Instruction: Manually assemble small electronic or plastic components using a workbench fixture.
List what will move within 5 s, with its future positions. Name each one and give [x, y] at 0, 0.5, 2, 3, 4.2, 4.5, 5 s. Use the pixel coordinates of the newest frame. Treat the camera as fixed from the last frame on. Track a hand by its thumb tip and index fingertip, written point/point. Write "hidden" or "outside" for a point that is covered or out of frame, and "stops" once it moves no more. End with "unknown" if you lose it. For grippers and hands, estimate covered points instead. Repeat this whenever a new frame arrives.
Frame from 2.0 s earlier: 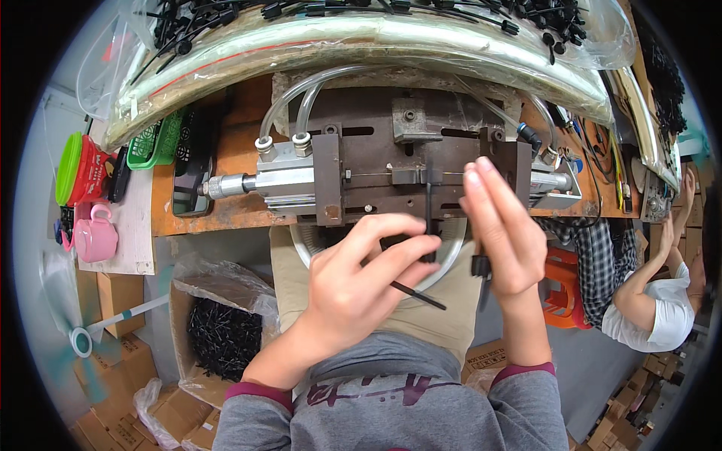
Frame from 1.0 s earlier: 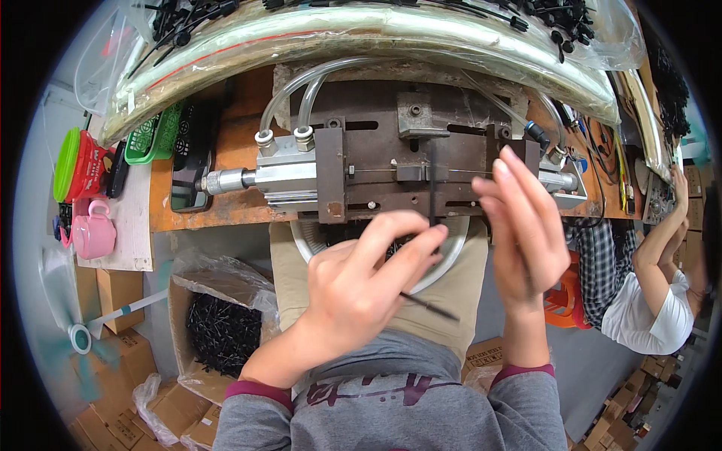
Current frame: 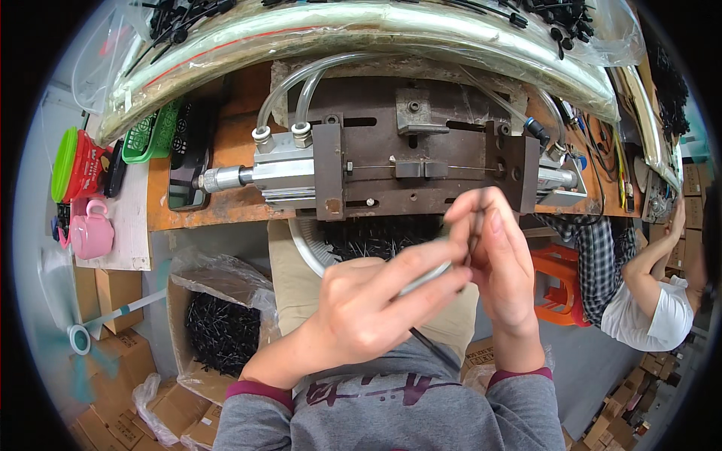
black plastic stem with cap: [430, 346] [451, 266] hidden hidden [205, 262] [411, 274] [429, 265]
black plastic stem with cap: [472, 239] [422, 155] hidden hidden hidden hidden hidden
left hand: [431, 288]/[452, 266] [416, 236]/[421, 212] unknown
right hand: [492, 210]/[459, 214] [508, 264]/[499, 219] [567, 216]/[550, 209] [475, 231]/[467, 214] [426, 225]/[417, 213] [448, 210]/[426, 220] [459, 209]/[437, 223]

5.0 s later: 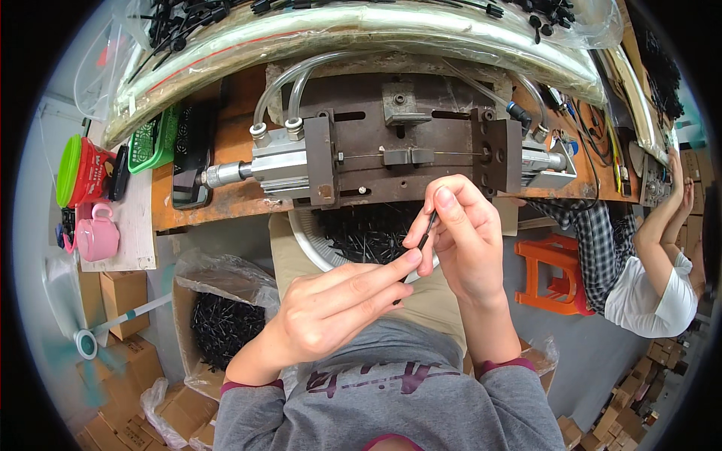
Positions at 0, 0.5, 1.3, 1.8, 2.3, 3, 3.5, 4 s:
black plastic stem with cap: [420, 246] [417, 253] [418, 250] [410, 152] [409, 143] hidden hidden hidden
bunch of black plastic stems: hidden hidden hidden hidden hidden outside [494, 76] [504, 44]
black plastic stem with cap: hidden hidden hidden hidden hidden hidden [427, 74] [411, 148]
left hand: [391, 310]/[401, 284] [393, 316]/[397, 289] [391, 309]/[399, 285] [413, 230]/[412, 208] [408, 221]/[409, 199] [426, 236]/[431, 196] [397, 135]/[385, 63] [412, 227]/[415, 199]
right hand: [445, 190]/[425, 206] [436, 213]/[417, 215] [432, 213]/[417, 219] [456, 216]/[460, 196] [508, 60]/[510, 49] [464, 3]/outside [496, 66]/[494, 42] [502, 32]/[500, 13]

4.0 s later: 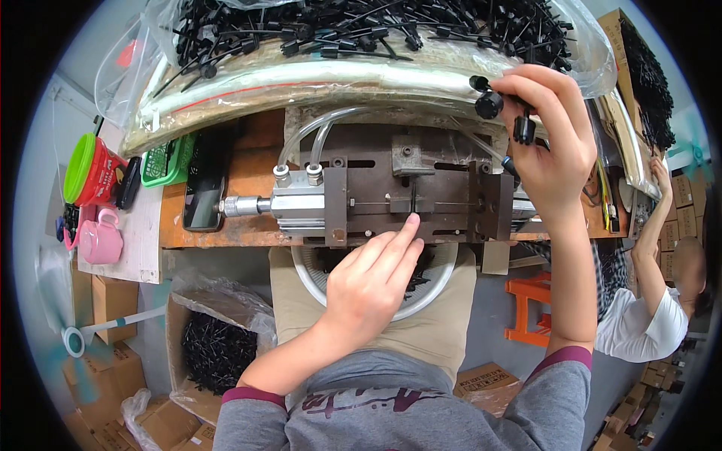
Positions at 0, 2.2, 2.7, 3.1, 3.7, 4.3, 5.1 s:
bunch of black plastic stems: [503, 109] [516, 210] [446, 225] [411, 191] hidden hidden hidden
black plastic stem with cap: hidden [413, 194] [414, 216] hidden hidden hidden hidden
black plastic stem with cap: hidden hidden hidden [355, 48] [366, 126] [406, 196] hidden
black plastic stem with cap: hidden hidden hidden hidden hidden [425, 37] [469, 225]
left hand: [410, 268]/[415, 243] [406, 265]/[413, 243] [390, 172]/[397, 140] [345, 53]/[340, 39] [348, 173]/[356, 131] [403, 265]/[403, 249] [425, 255]/[423, 218]
right hand: [502, 96]/[503, 81] [556, 212]/[495, 176] [438, 271]/[443, 249] [415, 259]/[417, 247] [350, 50]/[360, 21] [432, 42]/[425, 32] [438, 169]/[445, 204]

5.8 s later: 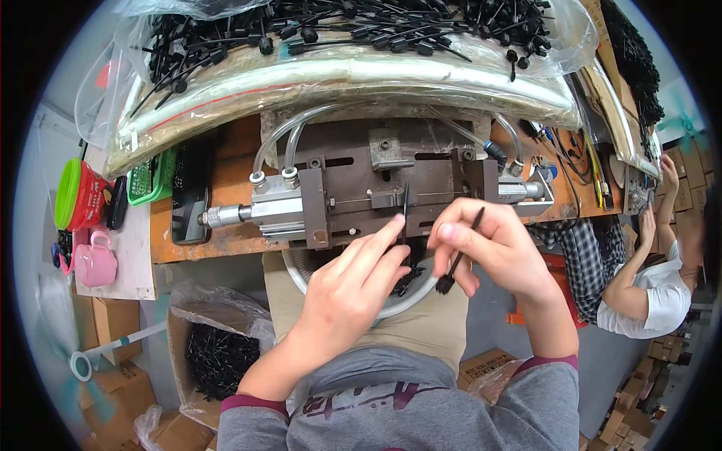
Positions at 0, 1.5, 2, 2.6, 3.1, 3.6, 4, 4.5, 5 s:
black plastic stem with cap: [460, 250] [393, 186] [392, 186] hidden hidden hidden hidden hidden hidden
bunch of black plastic stems: hidden [395, 31] outside [463, 180] [518, 198] [461, 213] [480, 227] [458, 211] [465, 244]
black plastic stem with cap: hidden hidden hidden [374, 283] [393, 189] [393, 214] hidden hidden hidden
black plastic stem with cap: hidden hidden hidden hidden hidden [437, 264] [392, 189] [394, 207] hidden
black plastic stem with cap: hidden hidden hidden hidden hidden hidden hidden [439, 215] [392, 188]
left hand: [399, 273]/[401, 249] [394, 256]/[395, 237] [397, 258]/[396, 239] [407, 289]/[407, 247] [396, 259]/[397, 238] [424, 294]/[430, 263] [394, 261]/[398, 242] [425, 274]/[428, 244] [397, 259]/[397, 240]
right hand: [439, 228]/[432, 244] [409, 34]/[403, 16] outside [465, 162]/[450, 169] [479, 185]/[481, 161] [445, 251]/[440, 221] [463, 220]/[464, 198] [442, 255]/[443, 227] [440, 243]/[457, 193]

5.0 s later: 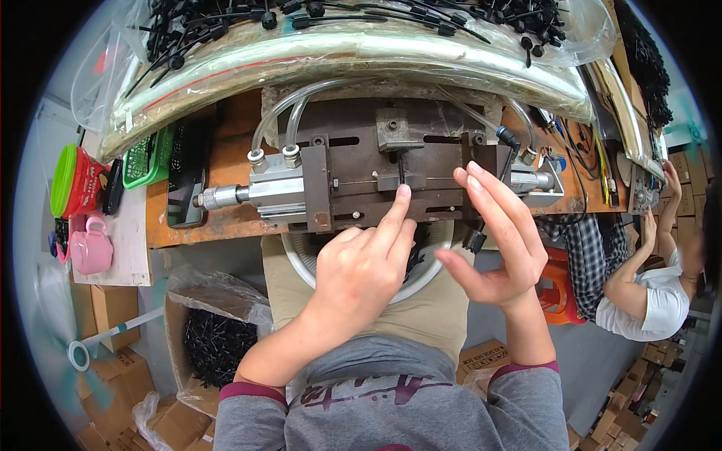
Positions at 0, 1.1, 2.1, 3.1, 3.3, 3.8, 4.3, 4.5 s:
bunch of black plastic stems: [477, 233] [398, 167] hidden hidden hidden hidden hidden hidden
black plastic stem with cap: hidden [349, 24] [400, 169] hidden hidden hidden hidden hidden
black plastic stem with cap: hidden hidden hidden [416, 198] [402, 179] [403, 175] hidden hidden
black plastic stem with cap: hidden hidden hidden [446, 204] [468, 216] [474, 238] [403, 189] [404, 170]
black plastic stem with cap: hidden hidden hidden [458, 190] [483, 193] [493, 203] [481, 200] [480, 214]
black plastic stem with cap: hidden hidden [420, 17] [465, 175] [496, 180] [508, 194] [496, 206] [497, 227]
left hand: [403, 246]/[405, 225] [329, 21]/[325, 13] [404, 244]/[406, 224] [419, 262]/[423, 231] [406, 258]/[407, 233] [412, 255]/[413, 227] [395, 260]/[406, 237] [399, 245]/[409, 225]
right hand: [450, 231]/[472, 179] [407, 241]/[411, 228] [427, 21]/[436, 6] [446, 198]/[433, 206] [469, 204]/[453, 217] [478, 219]/[460, 224] [468, 212]/[456, 224] [466, 230]/[457, 239]

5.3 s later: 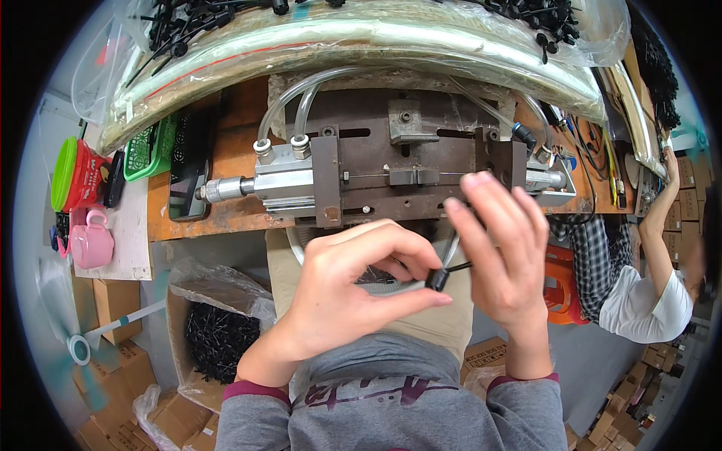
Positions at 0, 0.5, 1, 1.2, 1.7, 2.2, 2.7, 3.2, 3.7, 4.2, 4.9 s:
black plastic stem with cap: [451, 271] [414, 163] hidden hidden hidden hidden hidden hidden hidden hidden hidden
black plastic stem with cap: [515, 220] [517, 217] [487, 229] [473, 224] [444, 261] [442, 283] [442, 275] [434, 284] [428, 280] [432, 264] [398, 215]
left hand: [437, 296]/[434, 258] [416, 242]/[414, 221] [441, 277]/[440, 249] [445, 295]/[454, 272] [423, 316]/[433, 294] [415, 347]/[431, 323] [410, 336]/[423, 312] [404, 333]/[417, 310] [405, 326]/[418, 303] [402, 320]/[417, 297] [385, 298]/[391, 276]
right hand: [473, 244]/[462, 205] [523, 230]/[498, 262] [476, 238]/[459, 231] [454, 251]/[444, 244] [455, 237]/[444, 235] [489, 214]/[463, 221] [475, 221]/[447, 234] [468, 232]/[442, 241] [442, 253]/[442, 232] [443, 243]/[446, 232] [413, 67]/[419, 52]

